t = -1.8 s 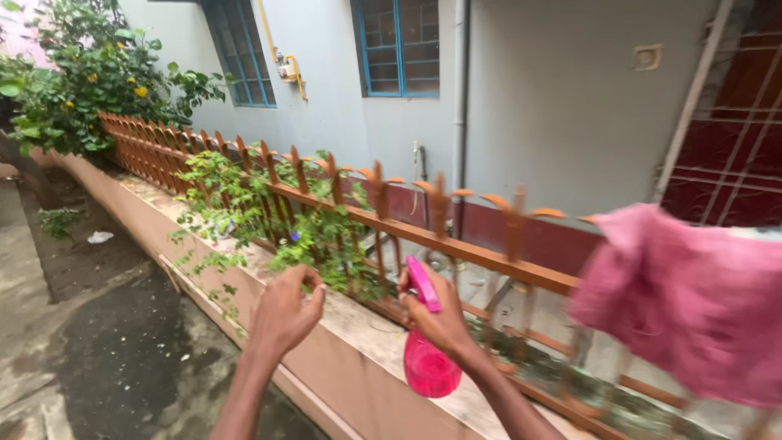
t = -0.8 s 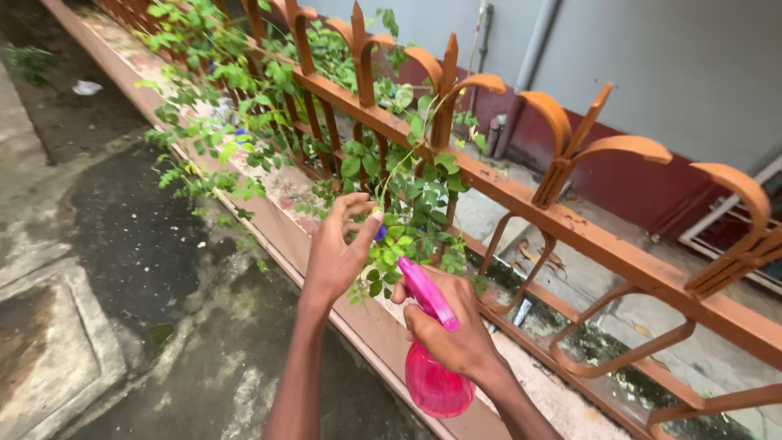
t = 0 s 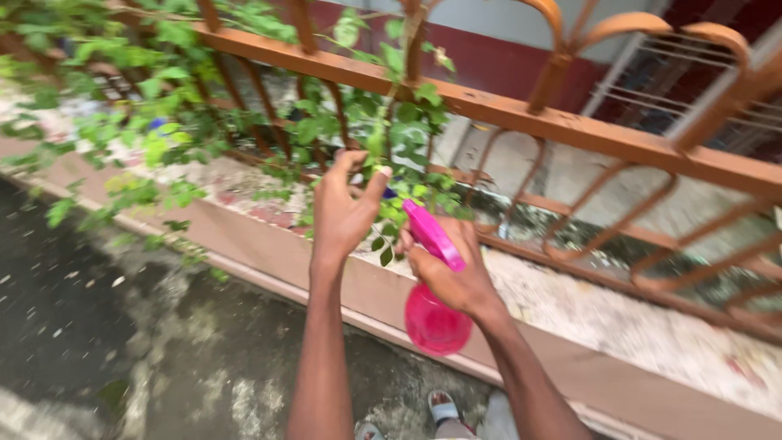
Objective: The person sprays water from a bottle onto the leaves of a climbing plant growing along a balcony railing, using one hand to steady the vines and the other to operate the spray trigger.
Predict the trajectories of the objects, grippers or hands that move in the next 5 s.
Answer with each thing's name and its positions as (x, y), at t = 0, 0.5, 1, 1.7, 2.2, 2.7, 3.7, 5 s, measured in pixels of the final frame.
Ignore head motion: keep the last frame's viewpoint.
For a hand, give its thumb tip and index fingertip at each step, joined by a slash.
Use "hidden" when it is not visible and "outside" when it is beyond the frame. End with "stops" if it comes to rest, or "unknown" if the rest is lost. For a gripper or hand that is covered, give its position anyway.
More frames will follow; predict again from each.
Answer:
pink spray bottle: (436, 296) (447, 281) (454, 270) (455, 278) (463, 283) (476, 293) (481, 300) (504, 298)
leafy vine branch with blue flowers: (391, 177) (395, 165) (392, 155) (390, 160) (388, 168) (386, 174) (395, 170) (402, 181)
left hand: (387, 168)/(370, 152) (392, 164)/(372, 154) (386, 162)/(362, 157) (379, 159)/(357, 150) (375, 158)/(368, 157) (358, 159)/(363, 160) (363, 170)/(364, 158) (321, 161)/(317, 158)
right hand: (412, 248)/(407, 247) (417, 239)/(410, 229) (427, 235)/(416, 228) (427, 237)/(423, 238) (431, 240)/(427, 243) (441, 253)/(436, 251) (446, 247)/(449, 255) (472, 248)/(474, 251)

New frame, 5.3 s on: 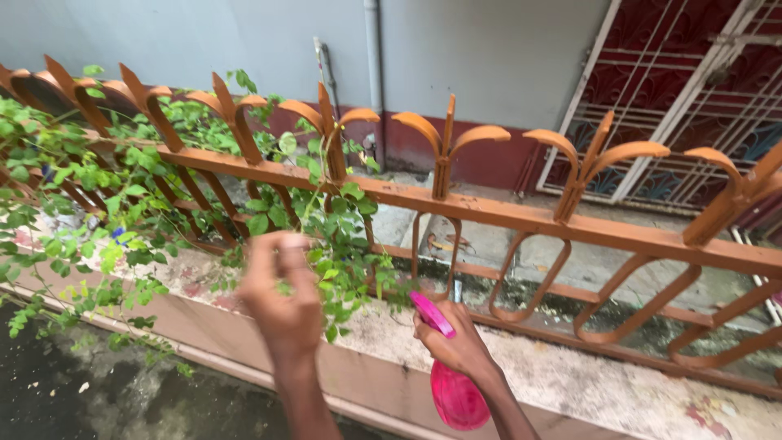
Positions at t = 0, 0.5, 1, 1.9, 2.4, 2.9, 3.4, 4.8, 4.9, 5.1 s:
pink spray bottle: (455, 373) (449, 374) (419, 402) (409, 425) outside outside outside outside outside outside
leafy vine branch with blue flowers: (336, 266) (309, 272) (297, 280) (271, 312) (291, 323) (265, 324) (274, 317) (261, 301) (260, 304) (257, 307)
left hand: (291, 246)/(300, 244) (393, 272)/(369, 252) (373, 290)/(367, 284) (403, 394)/(376, 334) (419, 401)/(385, 363) (327, 370)/(301, 327) (329, 339)/(325, 312) (282, 323)/(292, 309) (283, 324)/(292, 313) (277, 331)/(285, 323)
right hand: (419, 323)/(421, 328) (417, 327)/(417, 330) (399, 368)/(392, 370) (371, 390)/(375, 316) (403, 422)/(387, 359) (396, 430)/(390, 395) outside/(384, 433) outside outside outside

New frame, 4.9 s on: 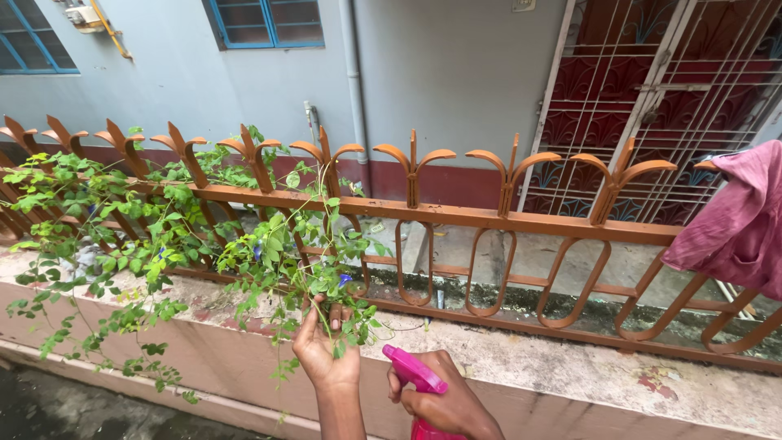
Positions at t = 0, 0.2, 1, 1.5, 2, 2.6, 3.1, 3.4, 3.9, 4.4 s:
pink spray bottle: (430, 403) (440, 402) (447, 389) (406, 387) (347, 366) (355, 341) (357, 319) (349, 320) (354, 323) (355, 331)
leafy vine branch with blue flowers: (308, 271) (309, 270) (315, 279) (285, 279) (270, 245) stops
left hand: (312, 308)/(320, 299) (308, 313)/(315, 305) (330, 319)/(326, 304) (302, 315)/(317, 295) (251, 300)/(279, 299) (272, 275)/(276, 266) (340, 279)/(326, 234) (343, 277)/(313, 240) (328, 253)/(325, 239) (279, 255)/(282, 252)
right hand: (410, 395)/(401, 395) (415, 389)/(410, 388) (426, 361)/(416, 360) (389, 368)/(379, 359) (338, 331)/(325, 327) (342, 289)/(339, 288) (321, 275)/(329, 251) (321, 289)/(328, 257) (336, 283)/(343, 264) (340, 301)/(341, 284)

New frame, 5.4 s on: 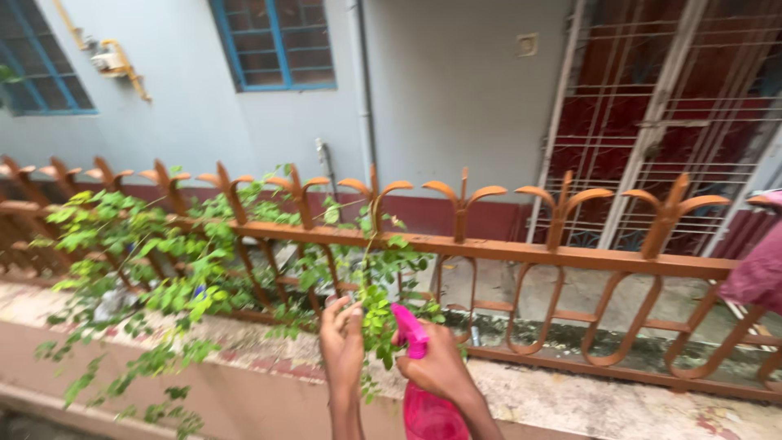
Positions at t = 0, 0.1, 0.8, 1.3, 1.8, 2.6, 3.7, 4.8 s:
pink spray bottle: (429, 389) (429, 392) (430, 406) (454, 425) (474, 432) (487, 436) (488, 431) (466, 421)
leafy vine branch with blue flowers: (376, 299) (376, 303) (381, 299) (395, 303) (420, 309) (432, 307) (406, 297) (375, 305)
left hand: (356, 311)/(346, 298) (358, 315)/(351, 302) (359, 315)/(364, 303) (381, 315)/(377, 305) (388, 323)/(388, 313) (400, 321)/(402, 313) (388, 309)/(388, 298) (386, 356)/(396, 347)
right hand: (405, 356)/(398, 338) (406, 361)/(397, 341) (406, 381)/(399, 367) (425, 396)/(418, 377) (447, 404)/(438, 391) (461, 401)/(454, 388) (464, 399)/(455, 378) (440, 398)/(430, 378)

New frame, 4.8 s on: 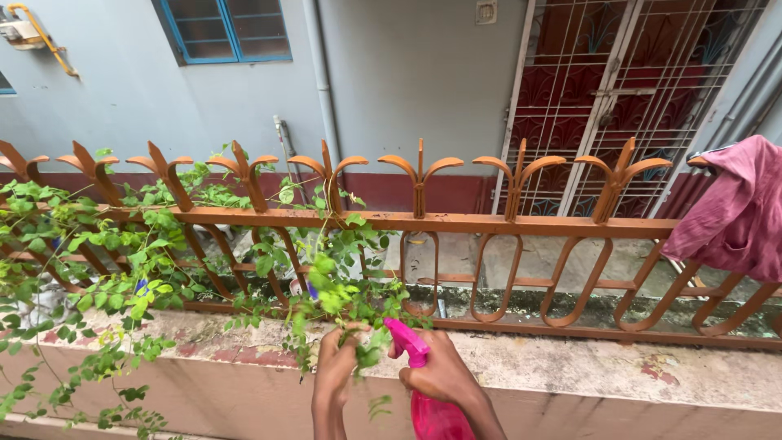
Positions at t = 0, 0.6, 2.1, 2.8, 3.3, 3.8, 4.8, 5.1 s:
pink spray bottle: (433, 394) (426, 391) (410, 390) (414, 390) (413, 380) (414, 389) (423, 394) (411, 391)
leafy vine branch with blue flowers: (336, 287) (315, 275) (307, 277) (306, 280) (312, 280) (310, 281) (305, 285) (316, 290)
left hand: (354, 337)/(364, 327) (335, 311)/(325, 297) (332, 318)/(331, 294) (346, 323)/(338, 313) (343, 324)/(337, 305) (332, 322)/(329, 310) (327, 322)/(320, 313) (326, 323)/(294, 319)
right hand: (407, 374)/(397, 355) (404, 380)/(390, 363) (388, 383)/(383, 369) (392, 381)/(386, 368) (399, 391)/(389, 377) (399, 402)/(388, 386) (404, 390)/(394, 372) (392, 379)/(382, 357)

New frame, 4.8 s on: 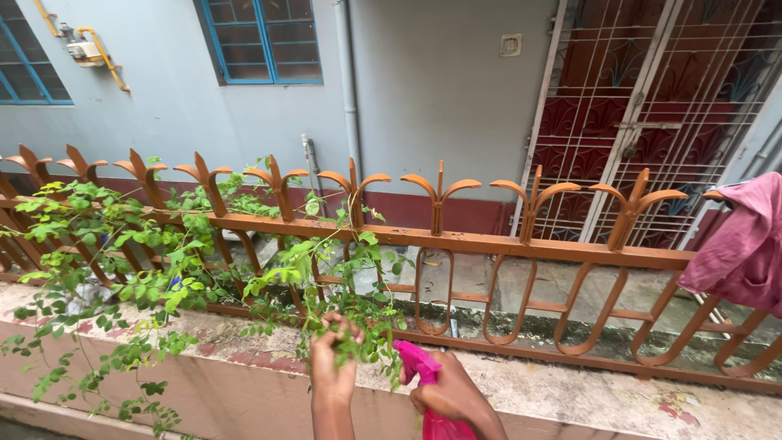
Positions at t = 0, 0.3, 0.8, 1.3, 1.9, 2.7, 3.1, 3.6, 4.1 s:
pink spray bottle: (437, 406) (425, 402) (404, 399) (397, 403) (386, 402) (386, 406) (379, 415) (379, 409) (378, 398)
leafy vine branch with blue flowers: (328, 291) (337, 296) (330, 302) (336, 302) (345, 302) (347, 302) (344, 305) (336, 300) (331, 305)
left hand: (346, 328)/(340, 320) (345, 330)/(313, 324) (309, 326)/(289, 308) (297, 307)/(305, 308) (303, 307)/(310, 306) (300, 311)/(311, 308) (300, 314)/(316, 313) (286, 314)/(298, 313) (270, 311)/(270, 314)
right hand: (419, 400)/(409, 382) (407, 389)/(399, 366) (386, 377)/(373, 351) (379, 385)/(368, 362) (368, 396)/(356, 377) (366, 397)/(354, 376) (362, 405)/(348, 384) (361, 381)/(352, 359) (371, 365)/(367, 343)

